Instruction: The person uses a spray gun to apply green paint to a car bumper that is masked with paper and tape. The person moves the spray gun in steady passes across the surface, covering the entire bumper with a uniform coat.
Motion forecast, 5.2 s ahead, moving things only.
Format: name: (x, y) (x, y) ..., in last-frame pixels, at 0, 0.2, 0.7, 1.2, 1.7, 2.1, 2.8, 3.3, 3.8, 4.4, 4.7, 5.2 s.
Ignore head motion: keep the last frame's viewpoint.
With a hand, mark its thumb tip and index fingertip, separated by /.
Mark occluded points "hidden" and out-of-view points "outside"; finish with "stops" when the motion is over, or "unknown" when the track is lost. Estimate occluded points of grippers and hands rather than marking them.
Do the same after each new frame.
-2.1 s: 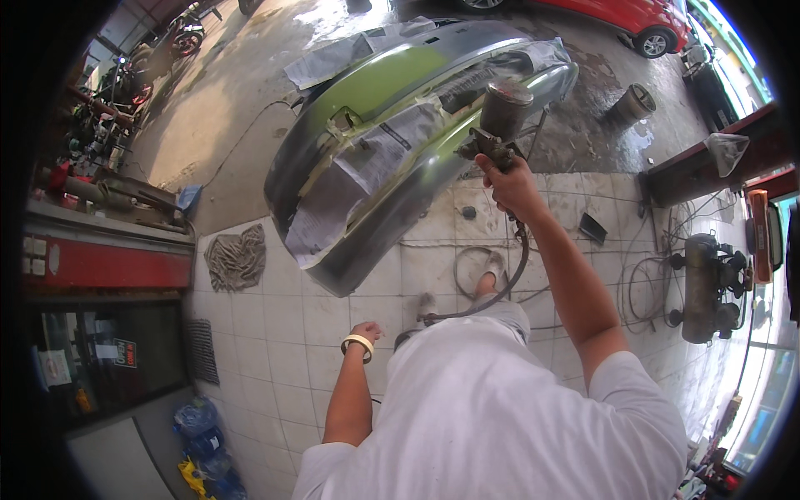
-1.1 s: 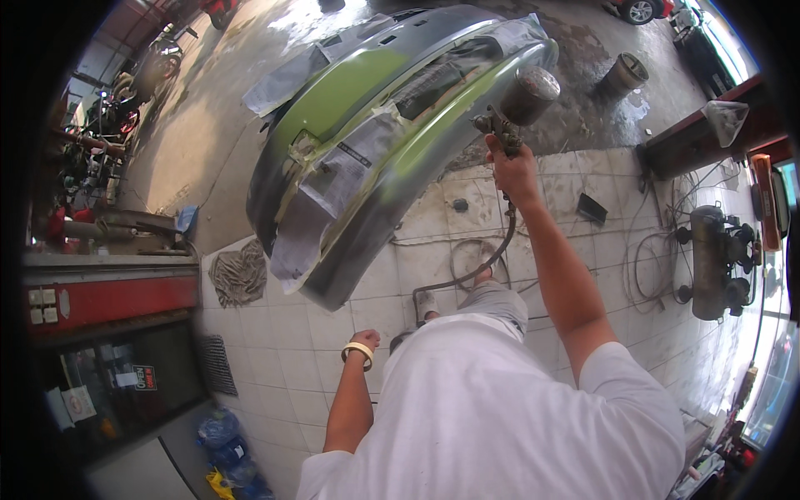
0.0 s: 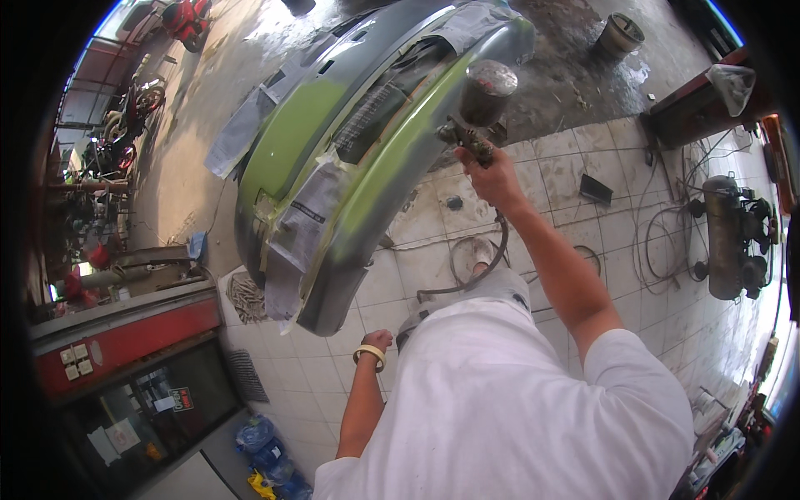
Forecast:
metal spray gun with paint cup: (475, 122) (457, 134) (511, 86) (519, 68) (486, 90) (502, 89) (442, 132) (341, 301) (303, 403) (257, 410) (231, 368) (223, 320)
grey air hose: (491, 266) (506, 264) (534, 218) (537, 202) (547, 216) (545, 218) (470, 279) (352, 402) (324, 466) (295, 432) (258, 404) (257, 374)
left hand: (388, 335)/(388, 333) (393, 314)/(392, 312) (402, 317)/(403, 319) (402, 312)/(401, 311) (406, 314)/(407, 320) (399, 314)/(401, 318) (375, 338)/(377, 340) (347, 376)/(349, 378) (315, 375)/(316, 371) (303, 413)/(311, 408) (257, 386)/(255, 382) (250, 352)/(253, 348)
right hand: (454, 154)/(459, 151) (449, 167)/(450, 160) (494, 110)/(493, 111) (500, 89)/(502, 95) (484, 116)/(482, 117) (488, 120)/(491, 112) (422, 169)/(437, 167) (337, 330)/(352, 327) (300, 422)/(310, 418) (253, 415)/(264, 404) (227, 373)/(237, 368) (216, 322)/(233, 322)

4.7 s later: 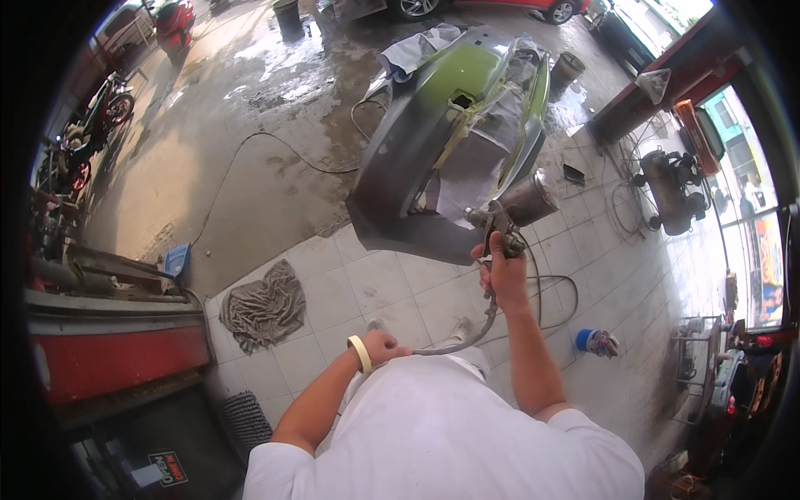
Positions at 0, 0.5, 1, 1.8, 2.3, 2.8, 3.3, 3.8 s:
metal spray gun with paint cup: (506, 217) (524, 133) (523, 94) (498, 81) (507, 86) (473, 73) (490, 89) (495, 103)
grey air hose: (472, 340) (477, 275) (484, 223) (471, 208) (451, 201) (431, 191) (423, 202) (419, 207)
left hand: (409, 352)/(389, 356) (394, 294)/(380, 301) (405, 253)/(392, 261) (390, 235)/(381, 243) (375, 224)/(364, 235) (361, 214)/(354, 224) (352, 216)/(345, 222) (345, 216)/(337, 221)
right hand: (498, 230)/(484, 242) (504, 139)/(500, 158) (506, 96)/(504, 114) (480, 85)/(484, 104) (480, 88)/(487, 104) (451, 75)/(459, 93) (462, 93)/(469, 111) (465, 103)/(473, 118)

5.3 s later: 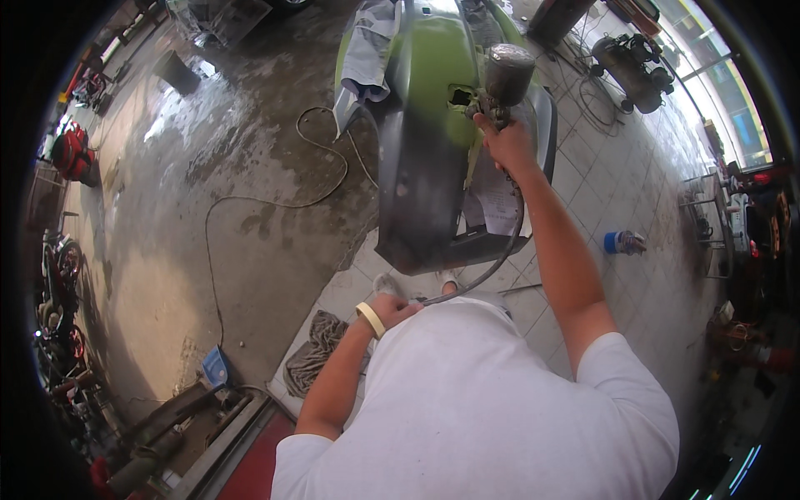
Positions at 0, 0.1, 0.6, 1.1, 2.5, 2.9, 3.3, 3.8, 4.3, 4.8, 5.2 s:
metal spray gun with paint cup: (500, 96) (502, 87) (462, 161) (429, 177) (430, 153) (407, 198) (411, 202) (429, 182) (429, 189) (388, 168) (382, 132)
grey air hose: (496, 264) (494, 255) (460, 302) (431, 321) (437, 307) (441, 331) (443, 334) (450, 320) (460, 325) (396, 319) (346, 276)
left hand: (417, 308)/(405, 312) (417, 305)/(405, 312) (373, 314)/(355, 322) (363, 330)/(346, 333) (375, 340)/(359, 347) (372, 347)/(354, 352) (377, 356)/(360, 358) (388, 351)/(369, 355) (394, 356)/(375, 359) (334, 340)/(320, 339) (290, 297)/(281, 299)
right hand: (471, 118)/(489, 137) (470, 108)/(486, 127) (439, 189)/(448, 200) (404, 211)/(421, 203) (401, 185)/(420, 182) (391, 227)/(409, 216) (394, 235)/(411, 226) (407, 218)/(424, 203) (413, 223)/(426, 209) (366, 200)/(387, 199) (354, 156)/(376, 169)

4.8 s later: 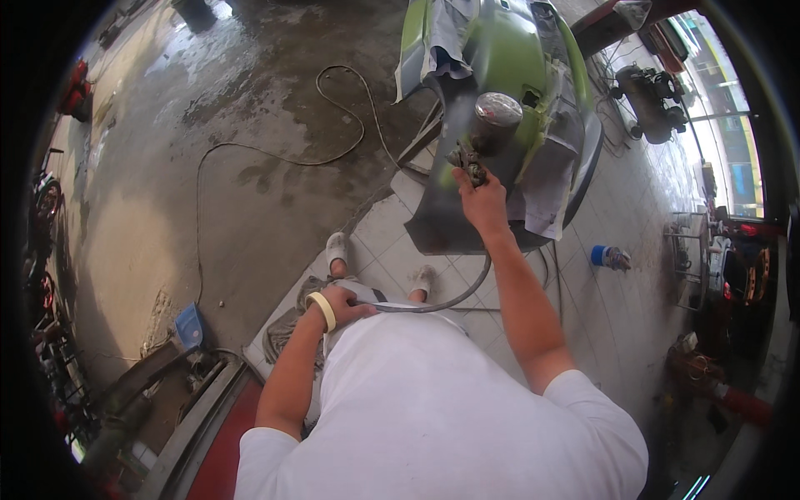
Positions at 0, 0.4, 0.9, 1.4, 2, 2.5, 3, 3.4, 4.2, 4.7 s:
metal spray gun with paint cup: (481, 144) (477, 106) (456, 123) (464, 109) (455, 123) (450, 105) (450, 122) (476, 102) (521, 69) (538, 19)
grey air hose: (458, 299) (411, 246) (389, 261) (387, 244) (390, 258) (383, 242) (377, 248) (387, 220) (430, 123) (457, 49)
left hand: (374, 315)/(351, 312) (326, 261)/(309, 262) (309, 254)/(293, 251) (307, 241)/(288, 241) (313, 242)/(296, 239) (310, 240)/(294, 238) (303, 242)/(290, 238) (305, 220)/(293, 216) (438, 108)/(447, 118) (460, 57)/(479, 43)
right hand: (454, 170)/(467, 174) (442, 120)/(455, 140) (423, 139)/(439, 156) (430, 122)/(444, 143) (421, 137)/(438, 155) (414, 117)/(436, 130) (414, 131)/(434, 143) (438, 111)/(450, 124) (490, 64)/(474, 76) (511, 9)/(510, 24)

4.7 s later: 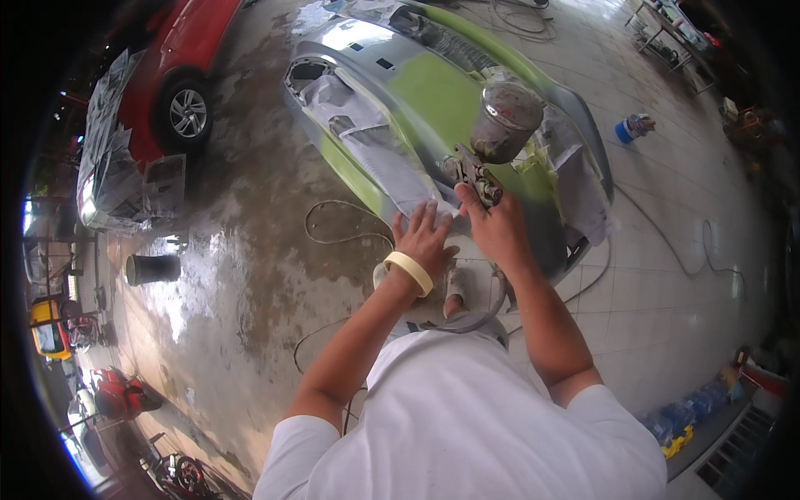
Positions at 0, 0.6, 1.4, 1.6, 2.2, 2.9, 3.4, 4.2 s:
metal spray gun with paint cup: (485, 156) (391, 118) (379, 116) (365, 105) (397, 133) (408, 126) (470, 181) (371, 82)
grey air hose: (485, 319) (369, 255) (363, 254) (350, 238) (359, 260) (359, 258) (386, 288) (338, 212)
left hand: (451, 247)/(447, 213) (403, 240)/(410, 228) (343, 271)/(348, 274) (330, 265)/(335, 270) (329, 264)/(334, 266) (330, 262)/(334, 266) (347, 272)/(351, 271) (311, 238)/(316, 246)
right hand: (459, 186)/(465, 187) (369, 138)/(384, 165) (360, 134)/(372, 152) (347, 120)/(360, 134) (374, 148)/(385, 165) (387, 139)/(397, 152) (444, 185)/(450, 202) (354, 93)/(364, 108)

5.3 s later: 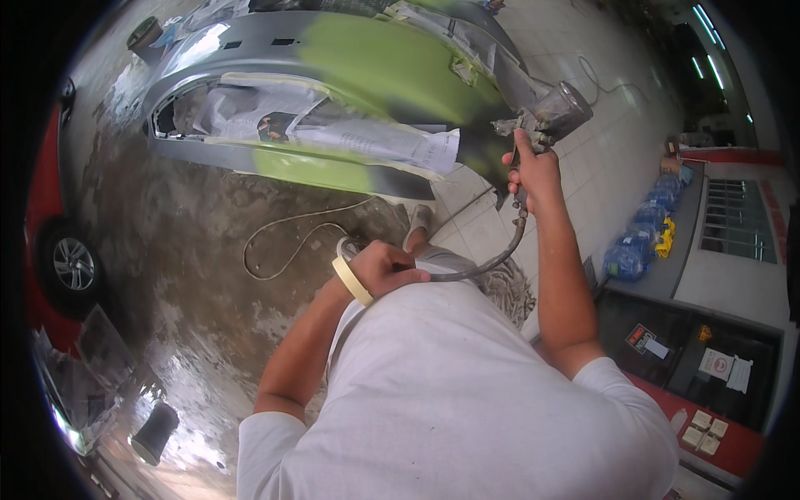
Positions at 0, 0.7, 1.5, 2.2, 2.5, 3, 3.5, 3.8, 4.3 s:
metal spray gun with paint cup: (538, 125) (414, 36) (498, 75) (496, 60) (414, 22) (460, 34) (561, 102) (557, 86) (565, 96)
grey air hose: (491, 264) (416, 226) (464, 236) (467, 228) (412, 208) (439, 205) (514, 229) (516, 218) (520, 213)
left hand: (425, 279)/(408, 279) (368, 277)/(360, 291) (399, 271)/(384, 276) (407, 268)/(393, 274) (366, 260)/(363, 274) (383, 252)/(377, 266) (449, 254)/(433, 255) (453, 250)/(439, 253) (463, 249)/(452, 248)
right hand: (514, 129)/(512, 143) (384, 54)/(390, 75) (478, 80)/(475, 99) (471, 68)/(473, 87) (386, 35)/(395, 54) (436, 40)/(436, 61) (542, 99)/(537, 117) (536, 83)/(531, 101) (547, 90)/(542, 105)

